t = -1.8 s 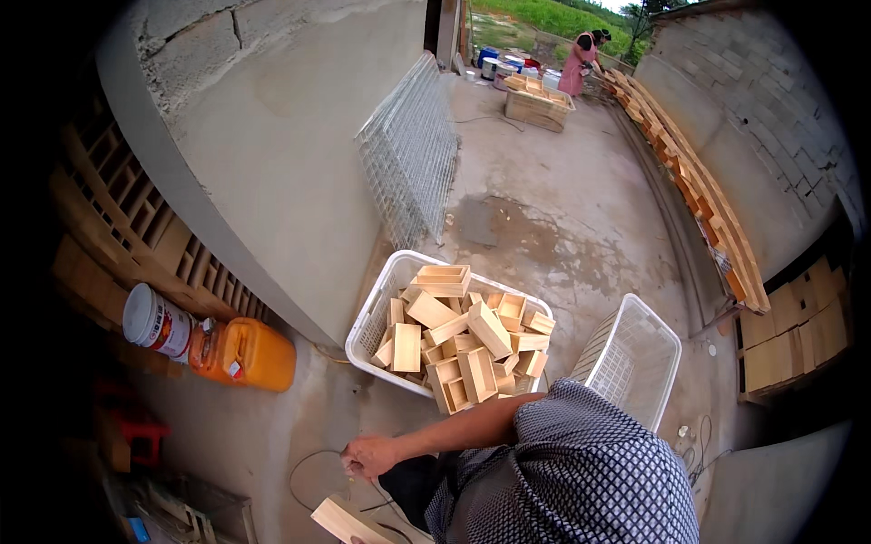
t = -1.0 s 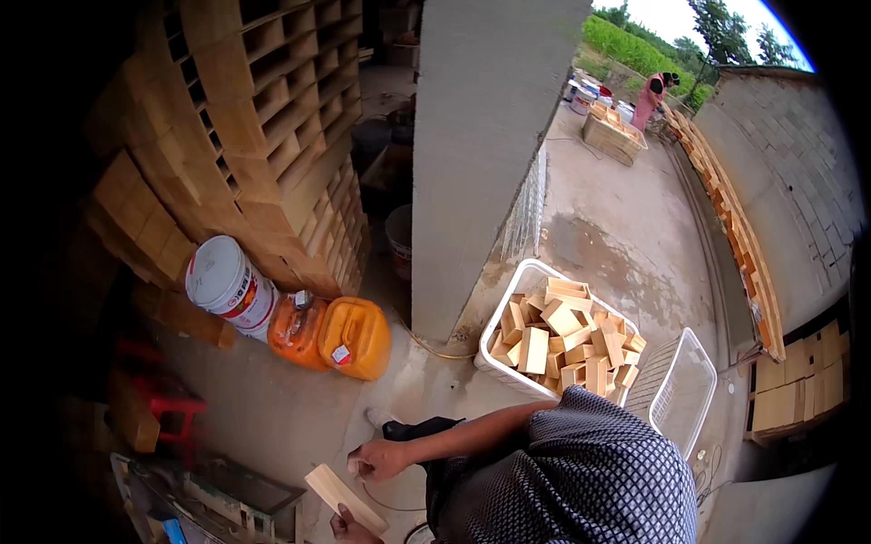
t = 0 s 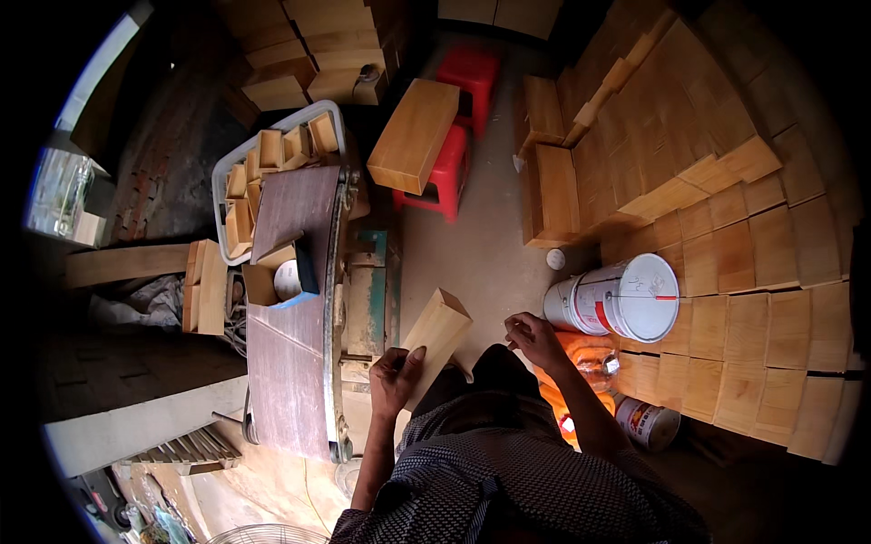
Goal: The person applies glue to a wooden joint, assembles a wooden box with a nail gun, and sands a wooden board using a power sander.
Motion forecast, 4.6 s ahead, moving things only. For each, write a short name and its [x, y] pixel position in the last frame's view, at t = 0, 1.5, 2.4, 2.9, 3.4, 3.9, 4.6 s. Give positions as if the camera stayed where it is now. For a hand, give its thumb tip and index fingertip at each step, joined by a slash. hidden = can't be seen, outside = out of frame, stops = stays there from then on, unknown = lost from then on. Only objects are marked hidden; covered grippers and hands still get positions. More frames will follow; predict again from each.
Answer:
small wooden drawer: [433, 343] [476, 109] [433, 87] [429, 104] [425, 86] [441, 73] [442, 69]
handheld orbital sander: [367, 75] [367, 75] [367, 75] [370, 81] [364, 84] [362, 38] [403, 53]
left hand: [422, 352]/[412, 363] [475, 107]/[481, 121] [434, 87]/[445, 95] [436, 102]/[440, 109] [421, 84]/[426, 93] [436, 71]/[441, 81] [435, 67]/[439, 78]
right hand: [507, 326]/[506, 325] [454, 101]/[456, 102] [405, 72]/[407, 74] [360, 75]/[369, 76] [360, 81]/[360, 81] [371, 28]/[354, 32] [409, 45]/[402, 48]

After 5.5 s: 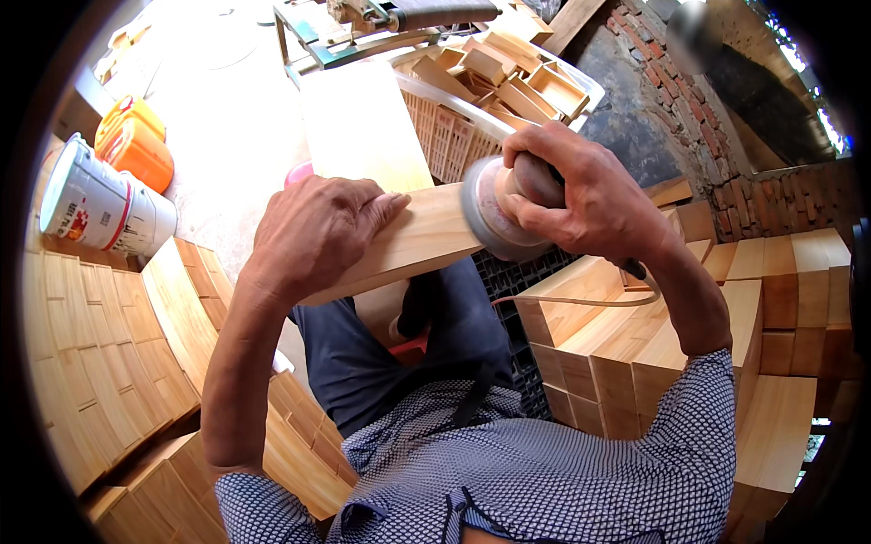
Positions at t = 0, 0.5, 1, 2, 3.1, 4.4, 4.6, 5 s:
small wooden drawer: [392, 239] [398, 238] [396, 239] [395, 240] [392, 238] [390, 233] [377, 214] [371, 220]
handheld orbital sander: [514, 204] [527, 207] [518, 209] [518, 211] [514, 205] [571, 187] [586, 216] [567, 265]
left hand: [397, 202]/[376, 212] [393, 198]/[379, 208] [396, 201]/[377, 213] [393, 202]/[378, 210] [389, 198]/[373, 207] [385, 193]/[369, 199] [378, 172]/[359, 180] [388, 219]/[432, 196]
right hand: [524, 201]/[521, 162] [532, 209]/[531, 163] [518, 211]/[516, 161] [528, 210]/[525, 171] [516, 207]/[514, 162] [577, 177]/[584, 144] [595, 209]/[599, 187] [580, 255]/[578, 245]

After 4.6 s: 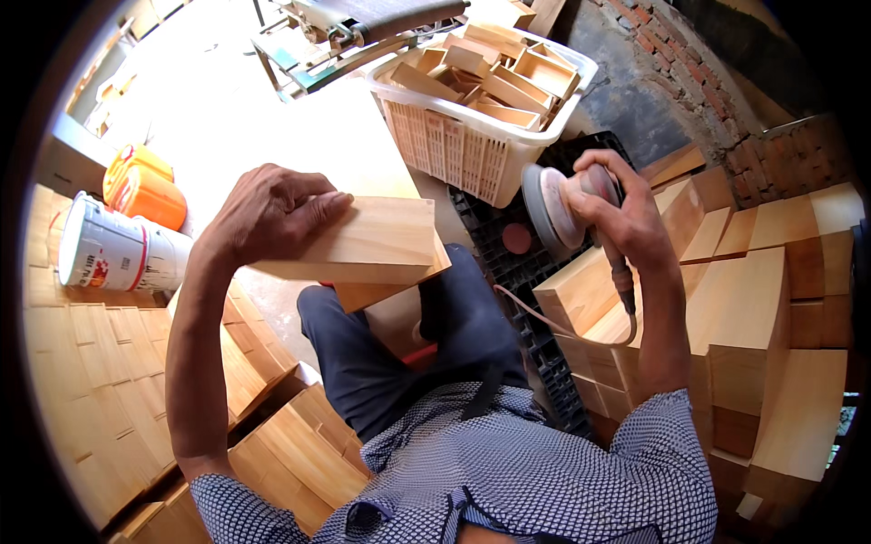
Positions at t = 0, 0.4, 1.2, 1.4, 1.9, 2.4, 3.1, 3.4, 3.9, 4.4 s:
small wooden drawer: [351, 239] [339, 250] [345, 249] [345, 249] [326, 240] [326, 222] [325, 220] [326, 216] [336, 216] [335, 231]
handheld orbital sander: [570, 207] [565, 258] [550, 267] [545, 266] [516, 256] [461, 226] [460, 235] [454, 235] [503, 206] [487, 247]
left hand: [343, 201]/[331, 209] [359, 244]/[395, 216] [388, 291]/[415, 255] [391, 293]/[417, 256] [354, 233]/[280, 185] [349, 221]/[321, 167] [353, 220]/[322, 165] [353, 219]/[323, 164] [344, 219]/[341, 172] [323, 215]/[260, 178]
right hand: [575, 199]/[579, 174] [575, 248]/[574, 236] [561, 255]/[559, 243] [556, 257]/[553, 243] [521, 267]/[525, 215] [464, 233]/[454, 178] [472, 244]/[461, 200] [461, 245]/[447, 194] [507, 201]/[510, 155] [498, 226]/[487, 210]

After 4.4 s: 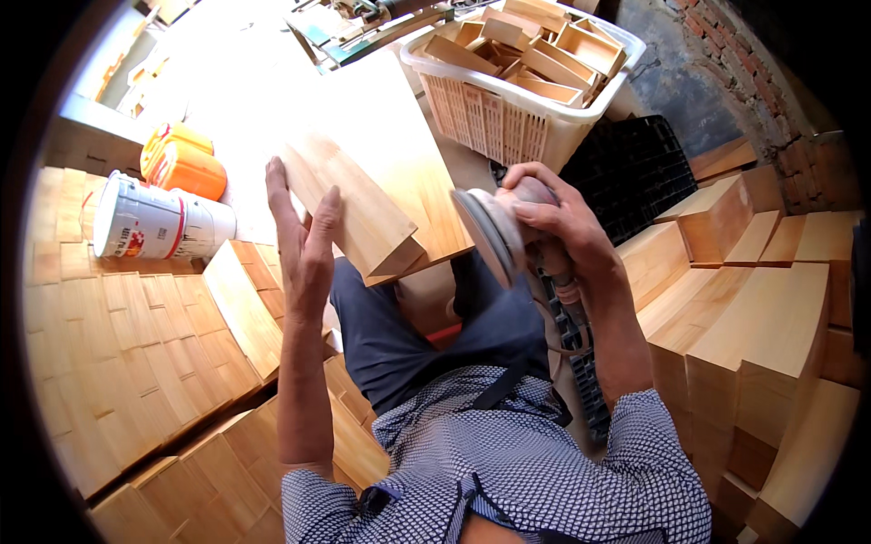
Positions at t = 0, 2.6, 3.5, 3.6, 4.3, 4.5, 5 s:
small wooden drawer: [348, 207] [361, 186] [375, 179] [374, 178] [363, 188] [355, 200] [323, 237]
handheld orbital sander: [506, 228] [583, 252] [622, 290] stops
left hand: [333, 190]/[275, 156] [405, 255]/[411, 242] [391, 249]/[401, 234] [391, 250]/[404, 232] [389, 226]/[363, 225] [362, 219]/[294, 184] [312, 321]/[322, 287]
right hand: [517, 207]/[509, 188] [587, 245]/[590, 232] [624, 278]/[642, 286] [624, 278]/[642, 286] [620, 274]/[643, 278] [573, 253]/[586, 244] [417, 355]/[410, 310]

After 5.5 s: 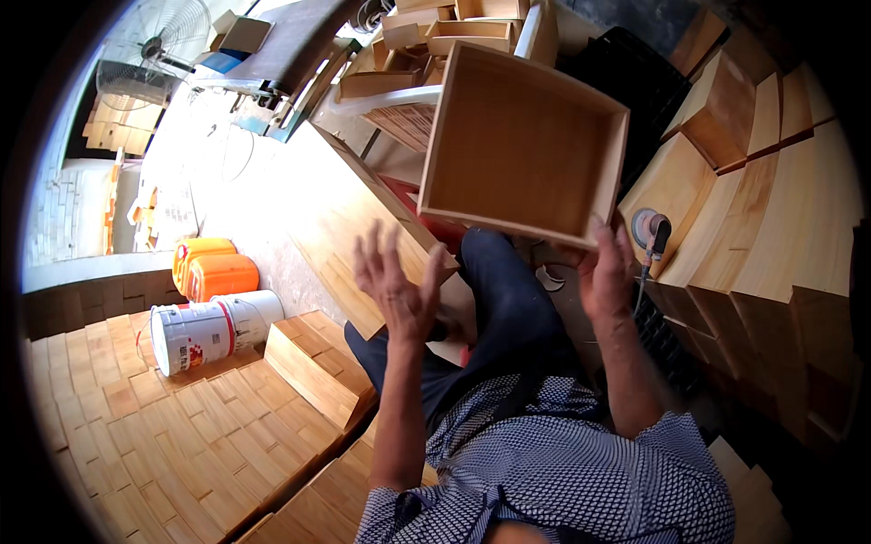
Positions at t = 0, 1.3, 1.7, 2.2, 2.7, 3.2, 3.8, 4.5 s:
small wooden drawer: [524, 147] [437, 189] [428, 184] [418, 184] [400, 189] [389, 190] [320, 203] [347, 206]
wooden multi-drawer cabinet: [357, 220] [344, 230] [343, 230] [342, 229] [343, 228] [346, 231] [336, 275] [381, 294]
left hand: [441, 261]/[396, 234] [328, 277]/[309, 246] [329, 278]/[309, 247] [330, 279]/[309, 248] [330, 279]/[309, 249] [322, 269]/[289, 244] [301, 303]/[326, 282] [363, 338]/[383, 314]
right hand: [598, 221]/[594, 196] [475, 141]/[475, 136] [446, 132]/[447, 134] [446, 143]/[454, 133] [413, 181]/[419, 173] [390, 185]/[395, 178] [327, 222]/[338, 173] [401, 320]/[397, 243]

